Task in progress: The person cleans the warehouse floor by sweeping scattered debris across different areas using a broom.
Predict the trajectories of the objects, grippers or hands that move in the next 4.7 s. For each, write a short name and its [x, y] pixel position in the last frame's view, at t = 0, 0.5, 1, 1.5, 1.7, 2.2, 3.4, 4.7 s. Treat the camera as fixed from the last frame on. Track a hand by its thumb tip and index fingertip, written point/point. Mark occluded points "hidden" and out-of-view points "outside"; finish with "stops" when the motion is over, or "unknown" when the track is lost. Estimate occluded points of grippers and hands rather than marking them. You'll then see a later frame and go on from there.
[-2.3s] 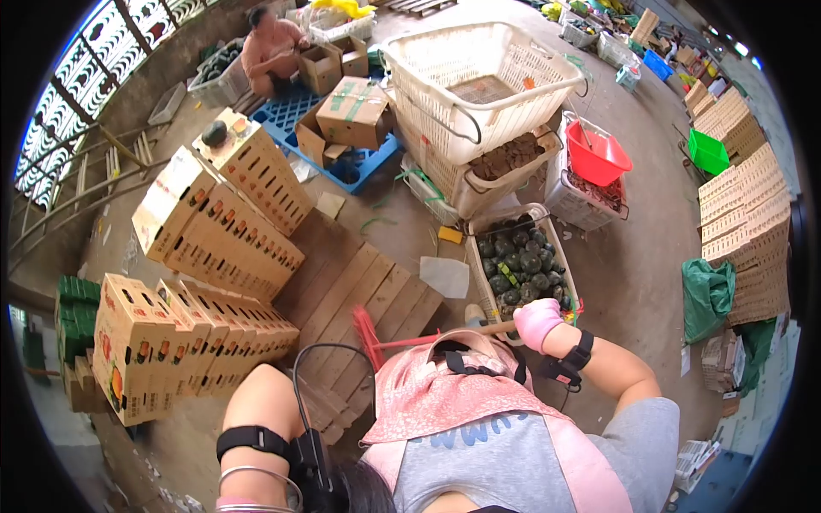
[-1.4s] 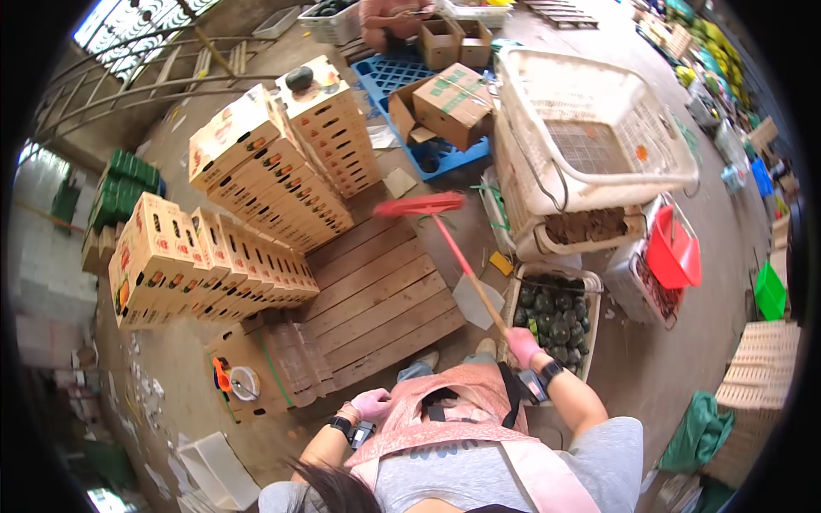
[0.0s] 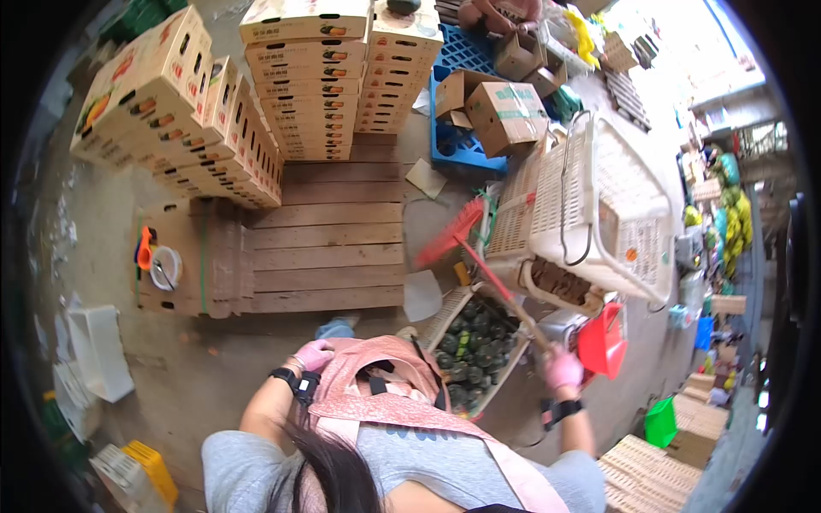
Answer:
red broom with wooden handle: [494, 282] [439, 219] [455, 233] [472, 311] [475, 307] [482, 296] [430, 354] [436, 355]
small cardboard square: [426, 178] [426, 178] [407, 215] [443, 284] [458, 313] stops
left hand: [332, 355]/[332, 350] [321, 361]/[321, 357] [304, 386]/[304, 384] [338, 336]/[338, 334] [333, 334]/[334, 334] [328, 324]/[329, 324] [322, 333]/[318, 328] [331, 336]/[329, 335]
right hand: [547, 352]/[551, 347] [448, 270]/[448, 267] [498, 293]/[497, 282] [544, 358]/[544, 355] [548, 358]/[549, 356] [512, 360]/[515, 356] [414, 429]/[401, 439] [430, 435]/[428, 441]

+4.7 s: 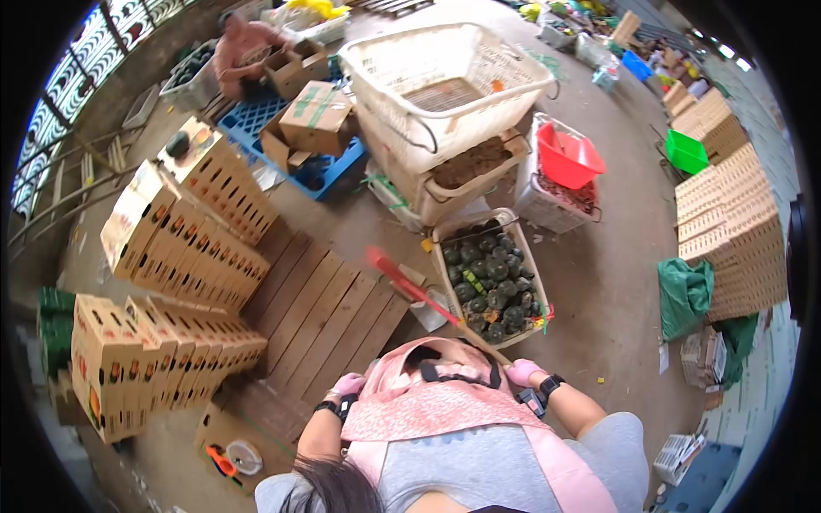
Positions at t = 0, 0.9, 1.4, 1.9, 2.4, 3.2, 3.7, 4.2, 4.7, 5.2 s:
red broom with wooden handle: [443, 313] [417, 243] [457, 335] [513, 470] [545, 456] [604, 431] [624, 327] [614, 292] [635, 319] [610, 324]
translucent white sheet: [431, 310] [431, 310] [421, 329] hidden hidden hidden hidden [367, 441] stops
small cardboard square: [410, 278] [410, 278] [414, 307] hidden hidden hidden hidden [460, 480] stops
green strap loop: hidden hidden hidden [443, 405] hidden hidden hidden [463, 443] stops
left hand: [366, 381]/[367, 381] [410, 365]/[409, 364] [352, 414]/[352, 417] [399, 359]/[400, 359] [418, 398]/[416, 398] [512, 440]/[509, 436] [564, 382]/[557, 379] [552, 478]/[547, 479] [644, 373]/[637, 369] [602, 494]/[600, 496]
right hand: [505, 367]/[514, 371] [481, 286]/[486, 285] [517, 398]/[521, 400] [548, 508]/[554, 512] outside [594, 483]/[591, 490] [624, 369]/[623, 374] [626, 332]/[624, 327] [664, 341]/[660, 337] [636, 340]/[632, 332]

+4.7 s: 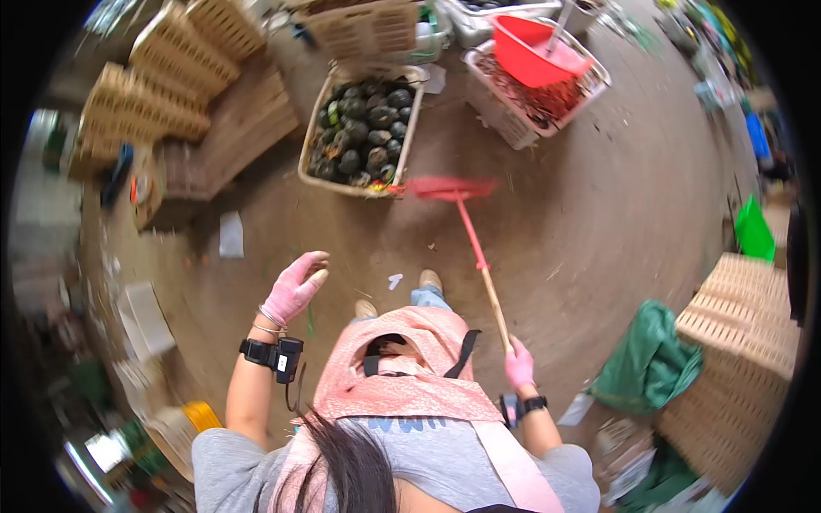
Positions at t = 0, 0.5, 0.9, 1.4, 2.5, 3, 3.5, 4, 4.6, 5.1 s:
red broom with wooden handle: [481, 263] [443, 243] [401, 361] [427, 374] [157, 362] [181, 274] [206, 256] [134, 315] [172, 357] [202, 406]
translucent white sheet: [231, 235] [231, 235] [231, 235] [231, 235] [231, 235] [231, 235] [231, 235] [167, 281] [140, 308] [140, 308]
green strap loop: [310, 321] [310, 321] [310, 321] [310, 321] [140, 363] [158, 290] stops
left hand: [323, 278]/[323, 263] [317, 450]/[316, 450] [271, 380]/[273, 373] [285, 416]/[285, 409] [259, 460]/[262, 457] [191, 395]/[194, 392] [200, 421]/[204, 420] [244, 448]/[247, 448] [204, 407]/[209, 406] [257, 419]/[267, 416]
right hand: [510, 346]/[512, 336] [473, 303]/[479, 289] [434, 418]/[439, 414] [406, 413]/[415, 416] [165, 362]/[170, 363] [187, 300]/[188, 301] [203, 300]/[206, 303] [124, 327]/[125, 325] [155, 322]/[156, 318] [181, 378]/[184, 377]

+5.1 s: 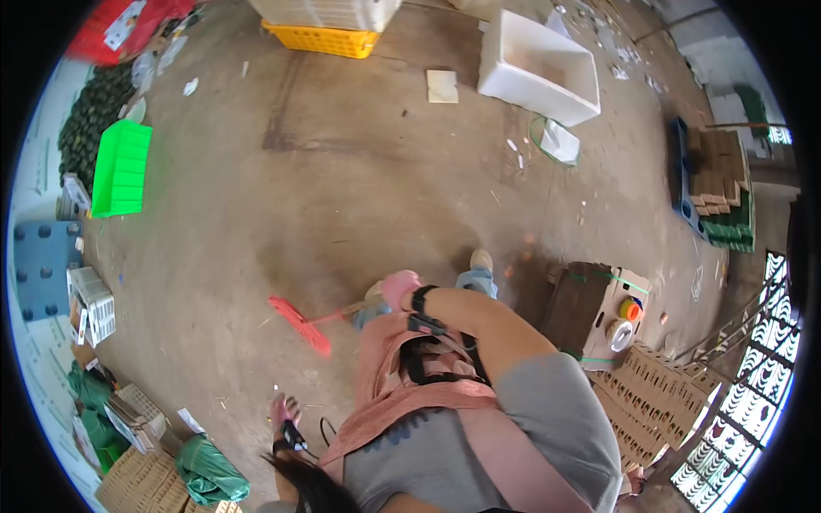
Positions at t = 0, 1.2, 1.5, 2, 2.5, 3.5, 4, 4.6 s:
red broom with wooden handle: [327, 318] [528, 200] [370, 260] [323, 338] [245, 336] [77, 218] [82, 143] [106, 88]
left hand: [282, 393]/[282, 391] [421, 340]/[418, 338] [362, 306]/[368, 304] [331, 316]/[334, 304] [267, 332]/[266, 328] [84, 211]/[85, 208] [88, 135]/[93, 134] [121, 80]/[122, 81]
right hand: [397, 298]/[396, 293] [623, 203]/[619, 197] [491, 208]/[481, 190] [327, 180]/[325, 171] [180, 200]/[181, 200] [113, 176]/[116, 170] [108, 106]/[116, 100] [103, 73]/[109, 73]

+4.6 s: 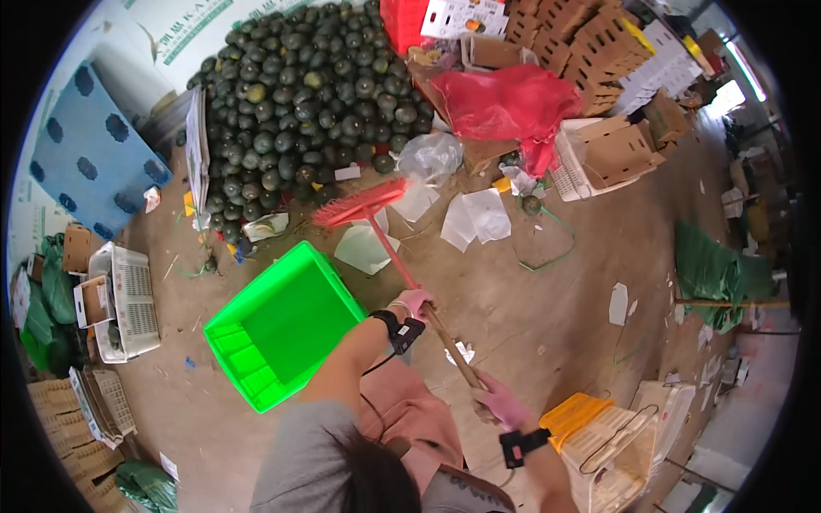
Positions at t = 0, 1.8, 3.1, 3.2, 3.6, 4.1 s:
red broom with wooden handle: [410, 285] [453, 324] [543, 245] [553, 247] [554, 239] [515, 296]
clear plastic bag: [430, 158] [481, 266] [493, 395] stops
white paper sheet: [486, 215] [486, 215] [486, 215] [486, 215] [486, 215] [486, 249]
left hand: [435, 293]/[435, 296] [471, 337]/[462, 339] [540, 284]/[532, 285] [543, 289]/[536, 288] [539, 286]/[529, 281] [517, 313]/[508, 312]
right hand: [475, 397]/[470, 375] [514, 439]/[500, 440] [532, 335]/[524, 332] [535, 320]/[527, 317] [535, 293]/[539, 291] [508, 405]/[514, 402]

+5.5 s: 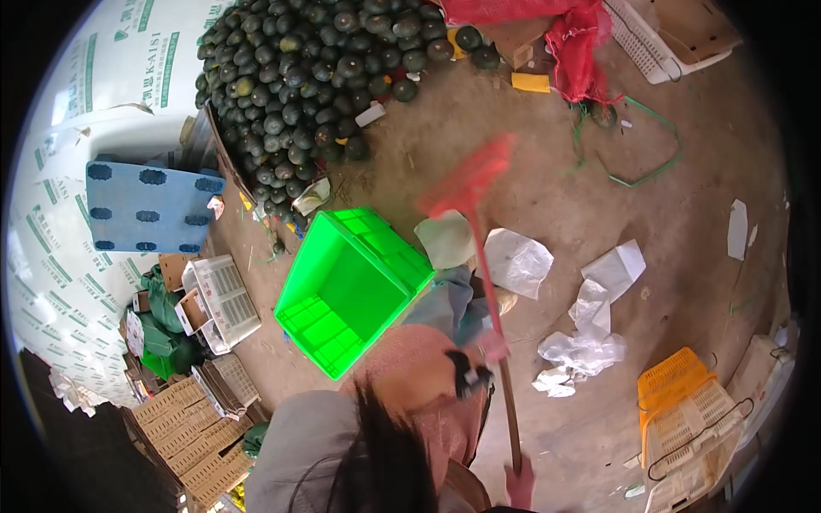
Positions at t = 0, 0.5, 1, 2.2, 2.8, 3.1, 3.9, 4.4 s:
red broom with wooden handle: [493, 314] [470, 271] [575, 318] [251, 250] [259, 259] [298, 240] [261, 299] [229, 322]
bright green plastic bin: [350, 290] [350, 290] [350, 290] [350, 290] [352, 299] [348, 334] [304, 375] [304, 375]
left hand: [509, 352]/[505, 353] [488, 297]/[486, 294] [602, 339]/[600, 342] [287, 236]/[290, 243] [393, 273]/[395, 270] [380, 334]/[382, 328] [291, 270]/[293, 276] [244, 314]/[250, 314]
right hand: [506, 462]/[519, 449] [531, 388]/[537, 364] [604, 504]/[628, 483] [231, 234]/[238, 234] [281, 210]/[287, 220] [298, 183]/[302, 186] [207, 346]/[224, 360] [228, 327]/[227, 323]

